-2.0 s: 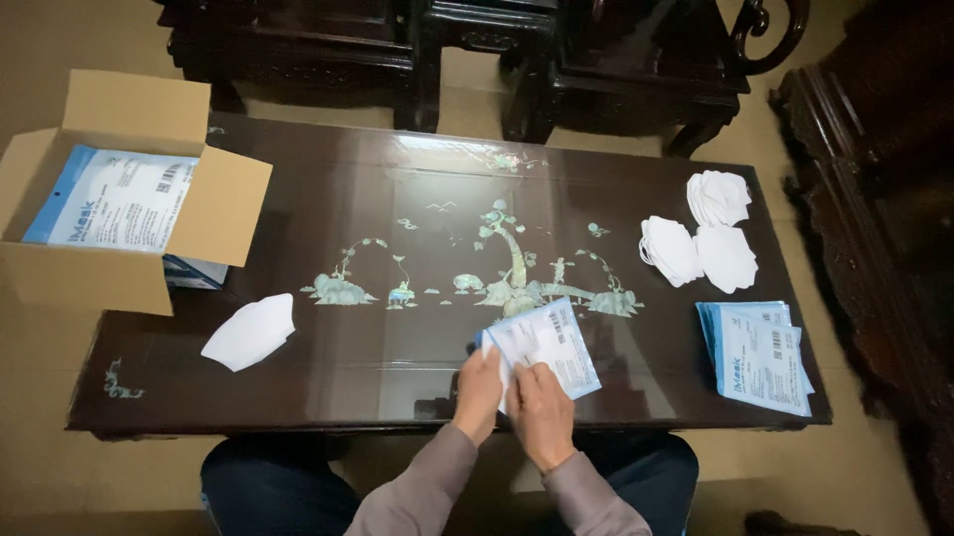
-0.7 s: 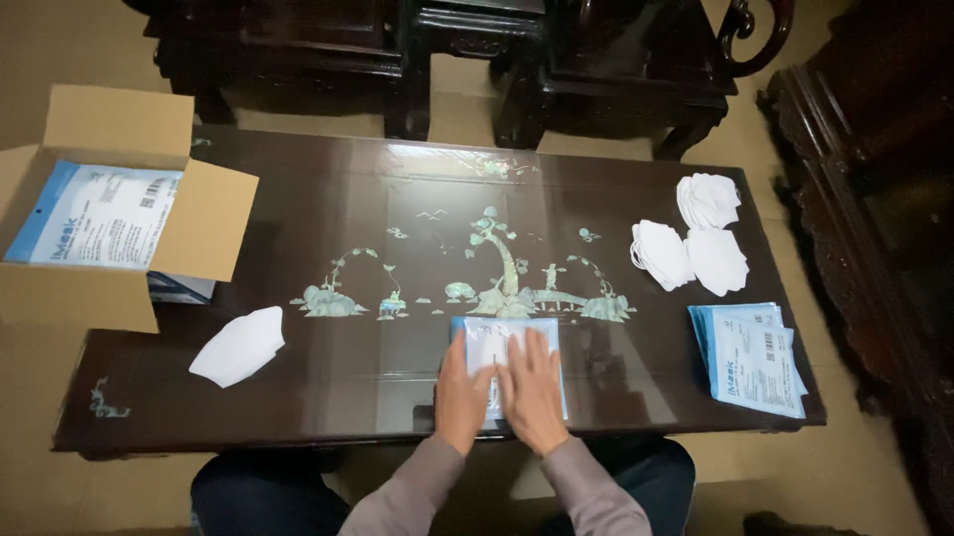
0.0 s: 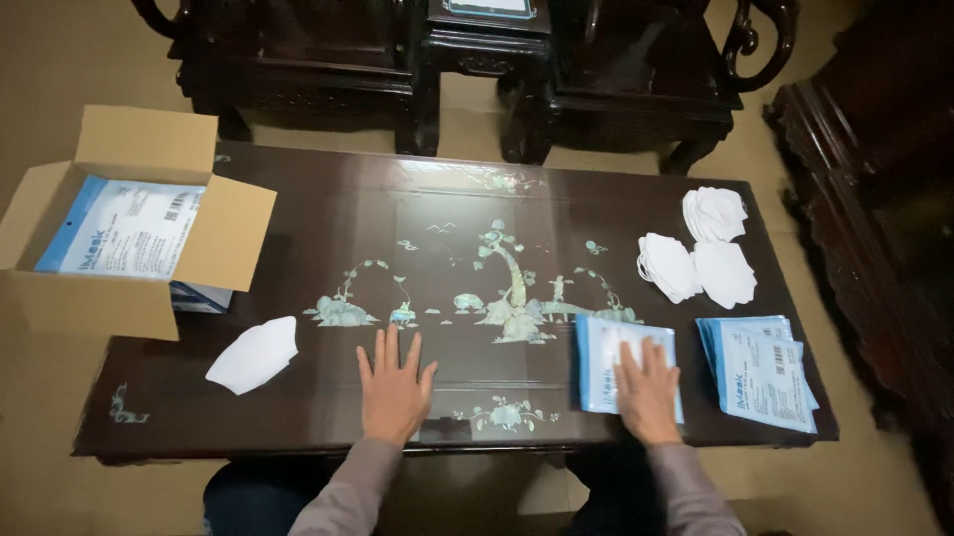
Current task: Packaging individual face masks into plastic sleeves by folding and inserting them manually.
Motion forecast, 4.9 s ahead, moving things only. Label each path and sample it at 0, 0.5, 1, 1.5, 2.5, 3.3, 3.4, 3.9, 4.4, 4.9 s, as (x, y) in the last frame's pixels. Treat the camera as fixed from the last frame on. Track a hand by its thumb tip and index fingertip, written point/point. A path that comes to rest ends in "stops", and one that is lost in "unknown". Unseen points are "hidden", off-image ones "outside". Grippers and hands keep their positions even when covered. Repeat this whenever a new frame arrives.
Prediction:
blue and white plastic mask sleeve: (628, 368) (640, 370) (640, 370) (640, 370) (640, 370) (640, 370) (640, 370) (640, 370) (641, 366) (600, 370)
white face mask: (252, 354) (252, 354) (248, 355) (244, 349) (474, 385) (480, 391) (480, 393) (479, 396) (471, 382) (508, 385)
left hand: (435, 369)/(418, 335) (419, 362)/(406, 338) (302, 352)/(278, 335) (273, 345)/(275, 335) (447, 389)/(463, 359) (459, 368)/(453, 363) (463, 372)/(461, 363) (479, 382)/(467, 381) (469, 372)/(472, 369) (504, 374)/(509, 374)
right hand: (616, 372)/(622, 344) (515, 384)/(519, 351) (507, 384)/(511, 353) (506, 385)/(511, 356) (494, 385)/(497, 355) (493, 369)/(506, 371) (491, 373)/(499, 368) (490, 385)/(488, 384) (600, 359)/(623, 345) (570, 387)/(578, 381)

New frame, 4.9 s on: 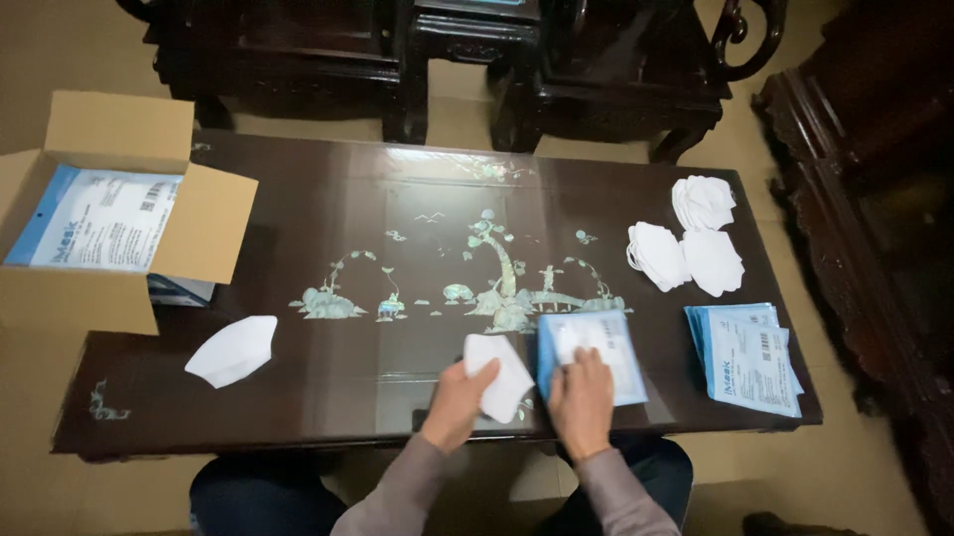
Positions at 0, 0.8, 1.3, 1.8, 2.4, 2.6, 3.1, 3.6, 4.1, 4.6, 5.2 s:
blue and white plastic mask sleeve: (590, 359) (553, 364) (542, 366) (518, 375) (515, 368) (511, 366) (611, 354) (625, 359) stops
white face mask: (231, 351) (231, 351) (231, 351) (231, 351) (231, 351) (231, 351) (231, 351) (231, 351) (233, 345) (428, 385) (472, 385)
left hand: (494, 364)/(500, 364) (514, 367)/(521, 375) (507, 376)/(511, 380) (502, 369)/(505, 368) (494, 366)/(471, 337) (492, 380)/(493, 346) (428, 364)/(413, 327) (421, 360)/(407, 332) (255, 368)/(243, 353) (404, 373)/(412, 369) (447, 346)/(458, 347)
right hand: (560, 376)/(569, 370) (533, 381)/(541, 373) (518, 389)/(525, 393) (561, 364)/(569, 349) (518, 366)/(533, 332) (499, 368)/(503, 338) (598, 355)/(603, 330) (494, 371)/(503, 335) (492, 370)/(501, 335) (476, 373)/(480, 332) (484, 361)/(482, 364)

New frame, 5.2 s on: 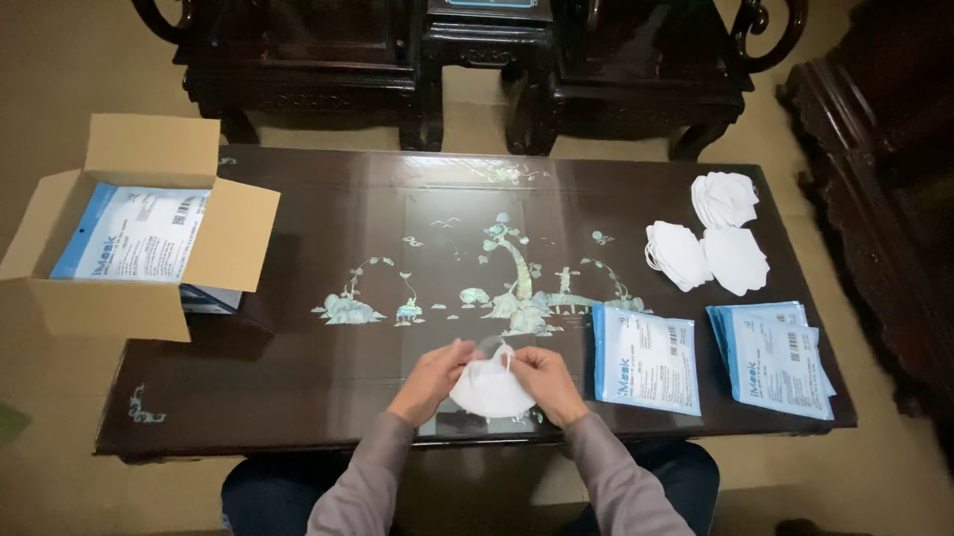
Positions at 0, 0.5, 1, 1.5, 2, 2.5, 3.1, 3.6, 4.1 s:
blue and white plastic mask sleeve: (645, 359) (645, 359) (645, 359) (645, 359) (649, 355) (615, 360) (579, 368) (547, 369) (527, 366)
white face mask: (492, 386) (493, 384) (497, 392) (502, 386) (488, 372) (530, 376) (540, 384) hidden hidden
left hand: (466, 347)/(477, 348) (476, 348)/(472, 354) (491, 383)/(485, 362) (490, 362)/(491, 344) (484, 358)/(487, 357) (524, 361)/(527, 363) (541, 369)/(532, 389) (529, 352)/(552, 365) (507, 360)/(489, 381)
right hand: (503, 362)/(501, 365) (502, 357)/(504, 363) (501, 373)/(508, 362) (517, 366)/(515, 374) (593, 351)/(618, 337) (592, 369)/(596, 369) (558, 380)/(566, 369) (526, 403)/(529, 389) (560, 373)/(558, 357)

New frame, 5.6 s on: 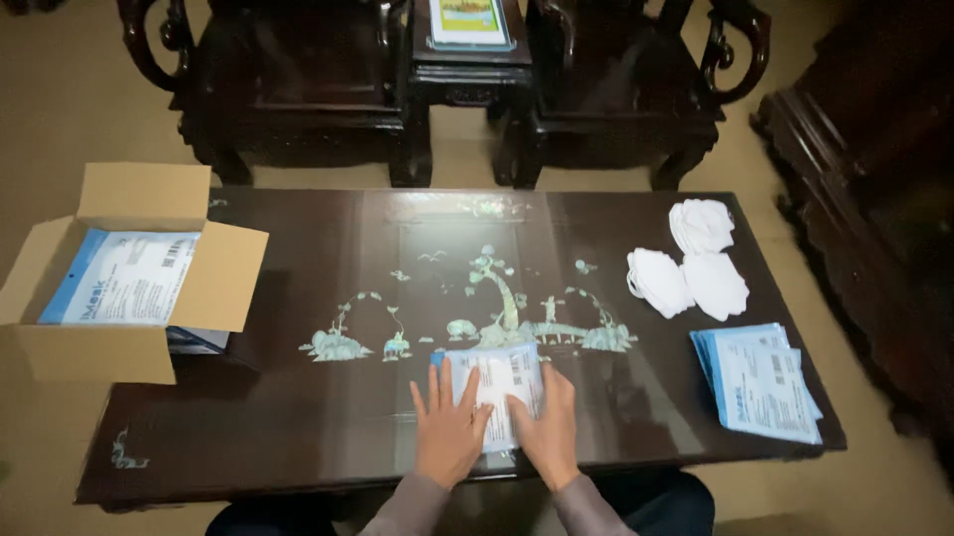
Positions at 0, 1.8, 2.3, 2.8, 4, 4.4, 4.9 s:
blue and white plastic mask sleeve: (489, 396) (147, 268) (148, 284) (150, 281) hidden hidden (130, 274)
stack of white face masks: (659, 281) (659, 281) (659, 281) (659, 281) (659, 281) (656, 270) (628, 300)
left hand: (491, 407)/(479, 368) (106, 263)/(61, 229) (193, 298)/(166, 250) (186, 284)/(162, 267) (409, 371)/(384, 346) stops

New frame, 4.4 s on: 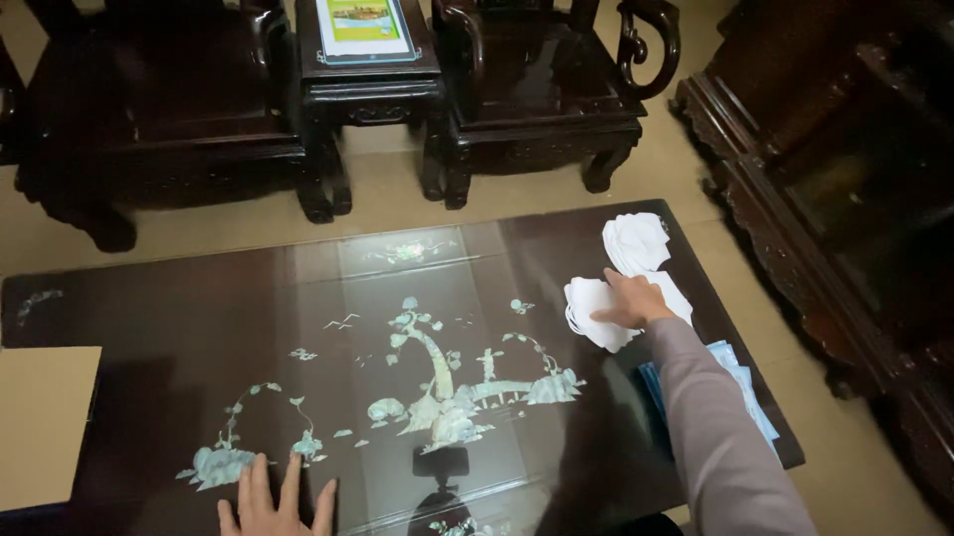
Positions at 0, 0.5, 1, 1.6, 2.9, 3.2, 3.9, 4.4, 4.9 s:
blue and white plastic mask sleeve: (745, 402) (745, 402) (745, 402) (745, 402) (745, 402) (745, 402) (745, 402) (727, 423) (512, 447)
stack of white face masks: (599, 313) (575, 347) (394, 503) (154, 526) outside stops
white face mask: hidden hidden hidden hidden (411, 445) (415, 452) (391, 483) (396, 485) (390, 503)
left hand: (332, 482)/(297, 458) (327, 483)/(293, 458) (380, 507)/(365, 476) outside (403, 466)/(395, 457) (399, 473)/(399, 460) (392, 478)/(395, 476) (393, 481)/(395, 468) (383, 496)/(389, 485)
right hand: (592, 317)/(606, 273) (566, 348)/(583, 322) (394, 495)/(398, 466) (492, 465)/(513, 425) (421, 466)/(426, 470) (426, 478)/(425, 470) (426, 478)/(433, 461) (683, 445)/(697, 432) (504, 513)/(505, 490)

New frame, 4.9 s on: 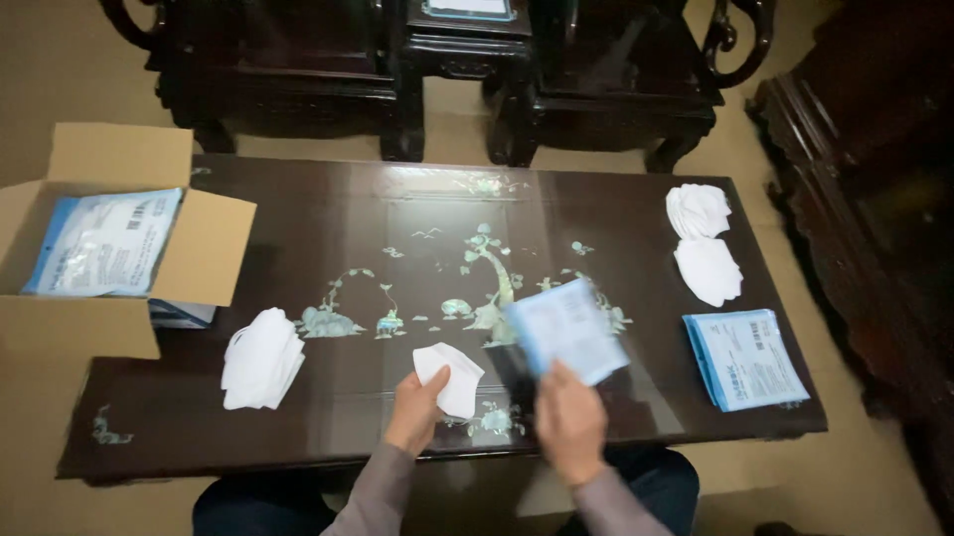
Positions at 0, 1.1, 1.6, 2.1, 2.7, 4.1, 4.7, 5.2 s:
blue and white plastic mask sleeve: (568, 333) (511, 358) (497, 383) (496, 373) (506, 370) (641, 363) stops
white face mask: (449, 378) (480, 372) hidden hidden hidden hidden hidden hidden
white face mask: (259, 356) (259, 356) (259, 356) (259, 356) (259, 356) (259, 356) (259, 350) (457, 399)
left hand: (445, 370)/(448, 366) (476, 363)/(487, 371) (491, 373)/(502, 367) (486, 366)/(456, 381) (484, 372)/(461, 349) (289, 346)/(257, 328) (268, 360)/(255, 339) (439, 379)/(444, 376)
right hand: (550, 390)/(554, 372) (493, 392)/(494, 391) (547, 373)/(562, 355) (529, 368)/(541, 344) (495, 379)/(508, 350) (497, 377)/(509, 346) (496, 376)/(508, 344) (490, 380)/(482, 350)

